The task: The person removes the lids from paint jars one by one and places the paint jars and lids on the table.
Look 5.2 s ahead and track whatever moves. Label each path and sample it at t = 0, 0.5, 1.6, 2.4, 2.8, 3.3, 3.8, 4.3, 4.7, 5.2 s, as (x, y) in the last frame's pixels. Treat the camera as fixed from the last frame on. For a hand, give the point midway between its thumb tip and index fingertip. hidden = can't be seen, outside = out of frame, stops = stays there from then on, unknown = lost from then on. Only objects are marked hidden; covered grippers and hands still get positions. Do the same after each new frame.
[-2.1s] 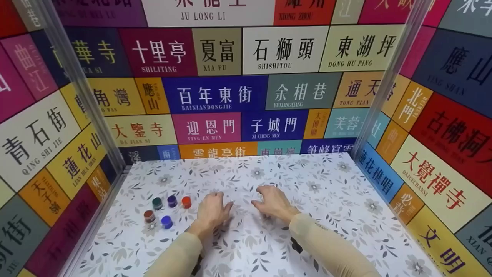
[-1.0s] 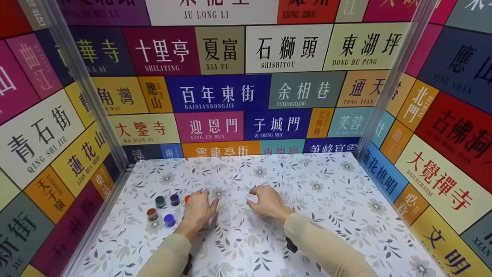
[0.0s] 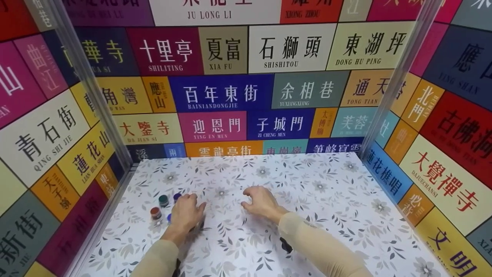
blue paint jar: hidden hidden hidden (172, 222) (171, 222) (173, 221) (174, 215) (179, 211) (183, 209) (193, 205)
blue jar lid: (169, 217) hidden hidden (172, 217) (172, 217) (173, 216) (175, 210) (180, 207) (185, 205) (194, 201)
left hand: (206, 199) (200, 202) (185, 205) (180, 217) (179, 217) (180, 216) (183, 210) (188, 204) (192, 203) (203, 200)
right hand: (247, 195) (241, 195) (232, 200) (226, 201) (224, 202) (223, 203) (218, 202) (218, 201) (220, 198) (222, 195)

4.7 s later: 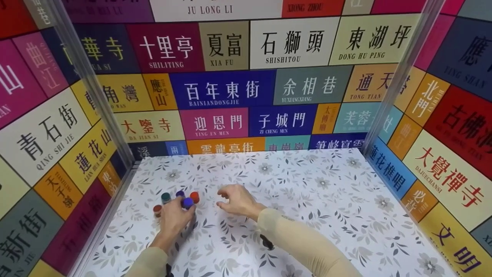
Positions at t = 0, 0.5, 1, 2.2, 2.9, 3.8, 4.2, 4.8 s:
blue paint jar: (186, 206) (195, 202) (205, 200) (228, 196) (240, 196) (247, 195) stops
blue jar lid: (188, 202) (197, 198) (208, 196) (230, 191) (242, 193) (250, 191) stops
left hand: (195, 200) (205, 197) (216, 196) (237, 193) (248, 193) (256, 193) (257, 190) (259, 189)
right hand: (223, 195) (225, 193) (230, 191) (240, 187) (247, 189) (254, 189) stops

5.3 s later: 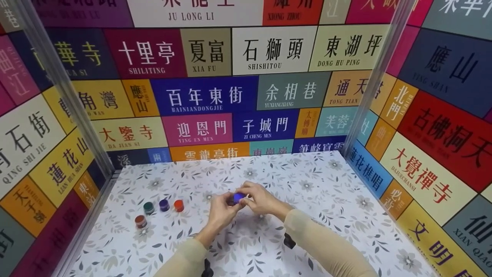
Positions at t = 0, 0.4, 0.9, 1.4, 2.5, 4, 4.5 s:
blue paint jar: (233, 201) (234, 200) (237, 197) (238, 197) (240, 199) stops
blue jar lid: (238, 197) (240, 195) (243, 192) (244, 193) (246, 195) stops
right hand: (242, 193) (244, 190) (245, 190) (247, 192) (248, 191) stops

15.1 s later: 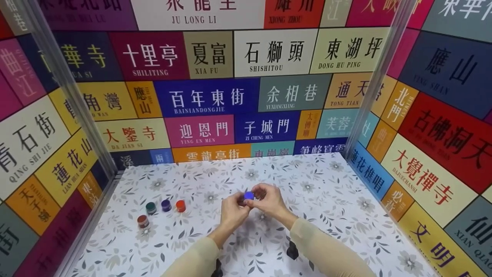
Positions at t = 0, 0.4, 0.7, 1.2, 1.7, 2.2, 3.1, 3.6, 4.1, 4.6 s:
blue paint jar: (243, 201) (243, 201) (243, 201) (242, 202) (243, 201) (243, 201) (243, 202) (245, 201) (250, 199) (253, 196)
blue jar lid: (249, 195) (248, 196) (249, 196) (248, 195) (249, 194) (248, 195) (249, 195) (252, 193) (257, 191) (266, 192)
right hand: (253, 193) (253, 193) (253, 193) (252, 191) (252, 191) (252, 193) (253, 191) (255, 190) (260, 188) (270, 189)

